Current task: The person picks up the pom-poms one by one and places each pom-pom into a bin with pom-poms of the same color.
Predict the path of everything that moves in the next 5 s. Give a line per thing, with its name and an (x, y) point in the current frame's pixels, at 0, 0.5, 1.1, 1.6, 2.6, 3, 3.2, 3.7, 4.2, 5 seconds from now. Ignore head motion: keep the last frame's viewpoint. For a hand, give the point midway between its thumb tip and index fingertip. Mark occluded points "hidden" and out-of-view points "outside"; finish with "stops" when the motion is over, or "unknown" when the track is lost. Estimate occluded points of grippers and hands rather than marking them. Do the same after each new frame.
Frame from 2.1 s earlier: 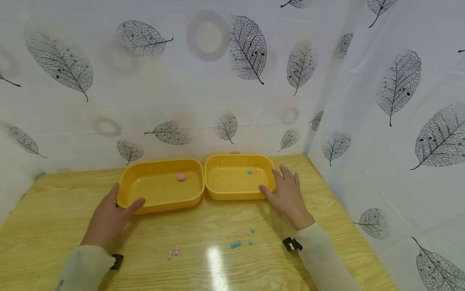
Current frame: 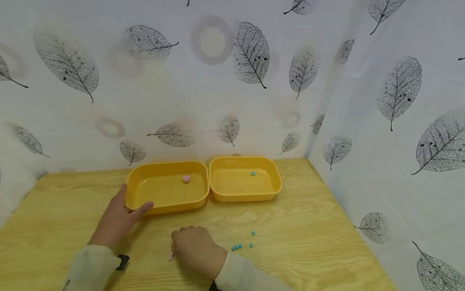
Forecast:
right hand: (177, 249) (179, 244) (180, 238) (180, 252) (182, 248) (173, 259) (179, 246) (187, 220) (198, 196) (191, 184)

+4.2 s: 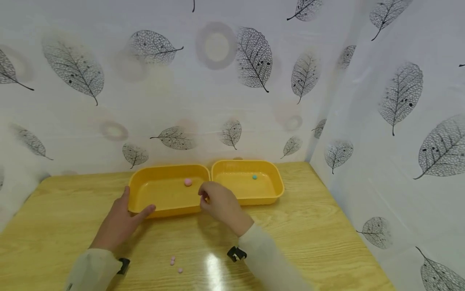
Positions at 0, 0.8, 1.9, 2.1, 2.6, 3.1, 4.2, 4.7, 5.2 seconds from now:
right hand: (200, 199) (193, 187) (195, 190) (195, 190) (192, 193) (193, 192) (194, 197) (206, 214) (200, 226)

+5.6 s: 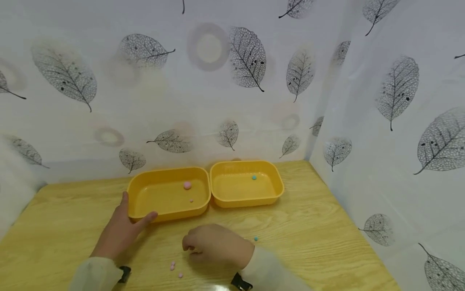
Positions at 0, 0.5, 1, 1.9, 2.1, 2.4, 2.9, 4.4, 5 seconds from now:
right hand: (188, 256) (177, 279) (185, 282) (183, 283) (185, 281) (184, 281) (183, 281) (194, 247) (199, 237)

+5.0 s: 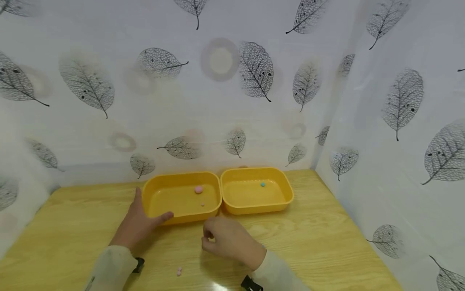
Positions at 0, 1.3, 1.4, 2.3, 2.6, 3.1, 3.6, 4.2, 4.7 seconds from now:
small pink pom-pom: hidden (215, 193) (214, 192) hidden hidden hidden hidden hidden (210, 203)
right hand: (206, 242) (214, 196) (213, 194) (211, 194) (209, 199) (208, 203) (210, 197) (194, 209) (180, 262)

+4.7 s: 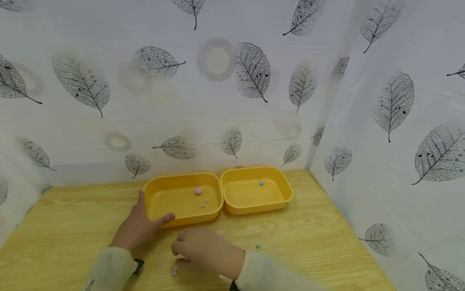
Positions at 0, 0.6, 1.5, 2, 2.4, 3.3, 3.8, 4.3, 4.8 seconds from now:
right hand: (176, 262) (166, 283) (167, 285) (172, 282) (181, 267) (205, 226) (221, 209) stops

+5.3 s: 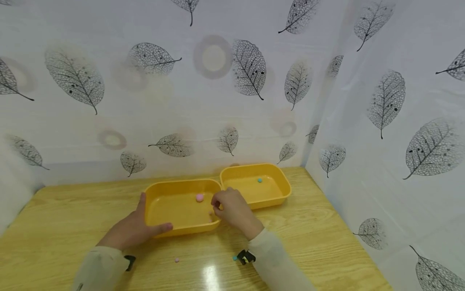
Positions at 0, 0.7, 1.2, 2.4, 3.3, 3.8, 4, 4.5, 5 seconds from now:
small pink pom-pom: hidden (214, 198) (204, 192) stops
right hand: (213, 207) (214, 202) (214, 200) (215, 196) (197, 231) (177, 258) (173, 261) (177, 267) (181, 269)

